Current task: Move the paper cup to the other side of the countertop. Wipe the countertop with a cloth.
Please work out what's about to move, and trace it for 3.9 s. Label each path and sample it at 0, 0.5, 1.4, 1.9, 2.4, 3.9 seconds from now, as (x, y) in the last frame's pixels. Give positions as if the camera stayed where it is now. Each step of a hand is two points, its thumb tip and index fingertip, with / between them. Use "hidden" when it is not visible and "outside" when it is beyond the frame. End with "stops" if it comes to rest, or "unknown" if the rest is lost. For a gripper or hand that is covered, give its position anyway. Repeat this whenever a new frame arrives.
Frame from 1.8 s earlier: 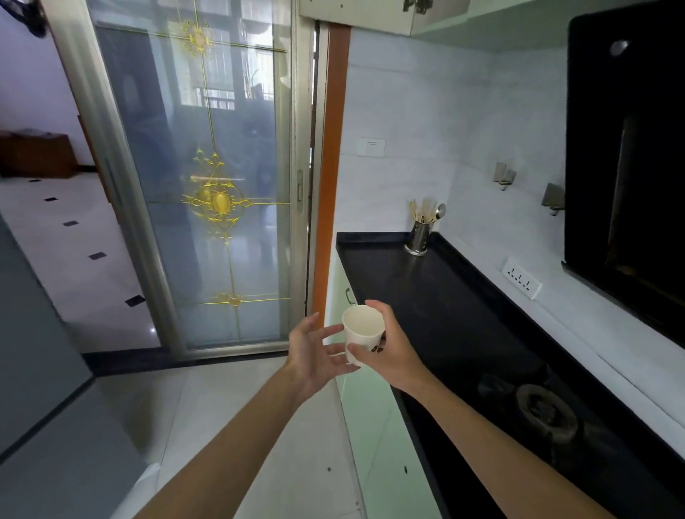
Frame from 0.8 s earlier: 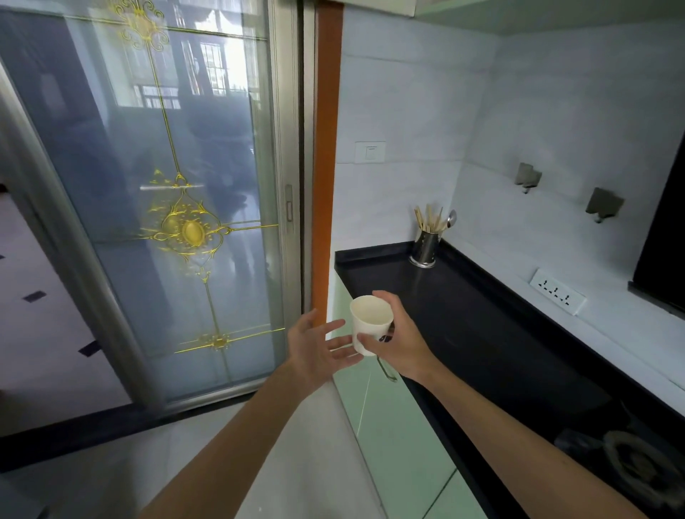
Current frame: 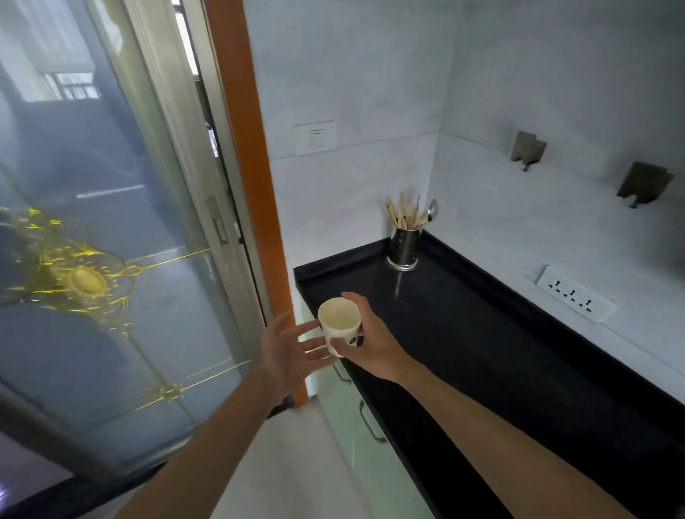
white paper cup: (340, 324) (418, 294) (459, 289) (457, 304) (464, 314) (457, 346)
left hand: (298, 312)/(323, 326) (368, 297)/(387, 315) (437, 296)/(449, 320) (439, 309)/(447, 333) (444, 315)/(451, 337) (643, 415)/(659, 394)
right hand: (330, 342)/(341, 296) (400, 319)/(416, 282) (452, 326)/(481, 308) (450, 337)/(479, 328) (452, 343)/(481, 338) (671, 492)/outside

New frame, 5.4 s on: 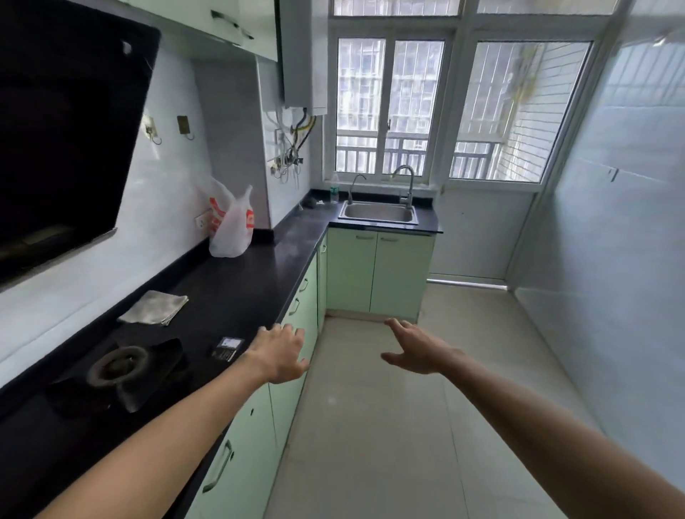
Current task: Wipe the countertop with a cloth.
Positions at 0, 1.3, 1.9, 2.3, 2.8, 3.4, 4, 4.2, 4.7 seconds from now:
left hand: (306, 357)/(294, 338) (326, 258)/(318, 251) (322, 242)/(315, 228) (313, 233)/(306, 221) (286, 223)/(278, 212) (235, 232)/(219, 223) (214, 277)/(192, 278) (218, 289)/(195, 293) (230, 313)/(207, 318)
right hand: (381, 356)/(387, 320) (371, 252)/(375, 235) (363, 232)/(363, 218) (350, 223)/(349, 211) (318, 214)/(316, 202) (262, 223)/(254, 217) (227, 258)/(211, 256) (224, 269)/(207, 269) (216, 279)/(201, 279)

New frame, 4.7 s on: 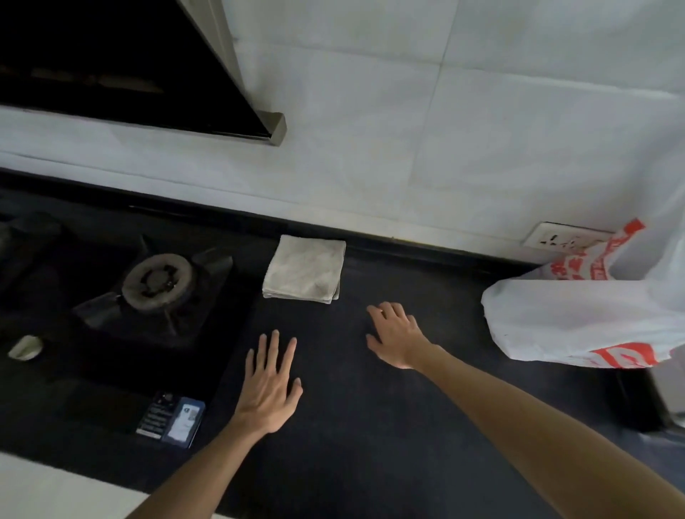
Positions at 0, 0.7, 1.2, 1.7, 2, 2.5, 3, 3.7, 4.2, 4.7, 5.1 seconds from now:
folded light gray cloth: (305, 270) (308, 268) (413, 325) (358, 322) (462, 384) (341, 327) (384, 316) (403, 345) (472, 429) (361, 420) (447, 461)
right hand: (366, 334)/(370, 306) (281, 275)/(281, 254) (386, 337)/(387, 306) (321, 340)/(324, 303) (420, 398)/(435, 355) (307, 350)/(310, 309) (345, 332)/(350, 295) (360, 356)/(373, 319) (429, 448)/(439, 398) (327, 455)/(331, 400) (391, 468)/(410, 421)

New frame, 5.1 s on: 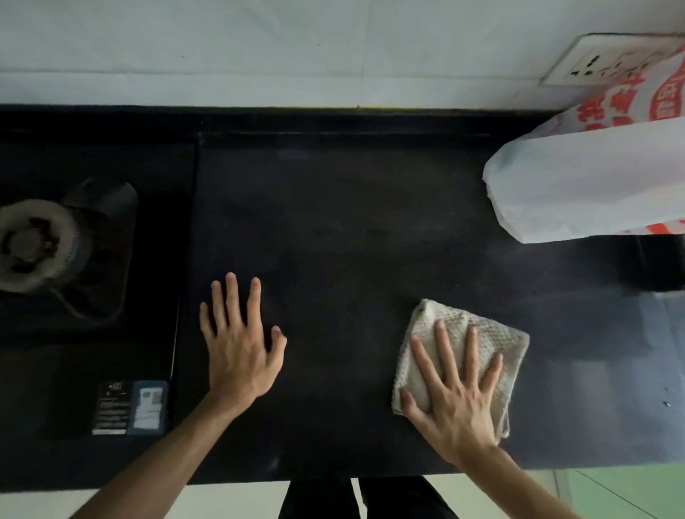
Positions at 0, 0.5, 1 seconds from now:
folded light gray cloth: (459, 370) (289, 203) (247, 171)
right hand: (400, 390)/(413, 337) (241, 228)/(245, 185) (199, 197)/(203, 157)

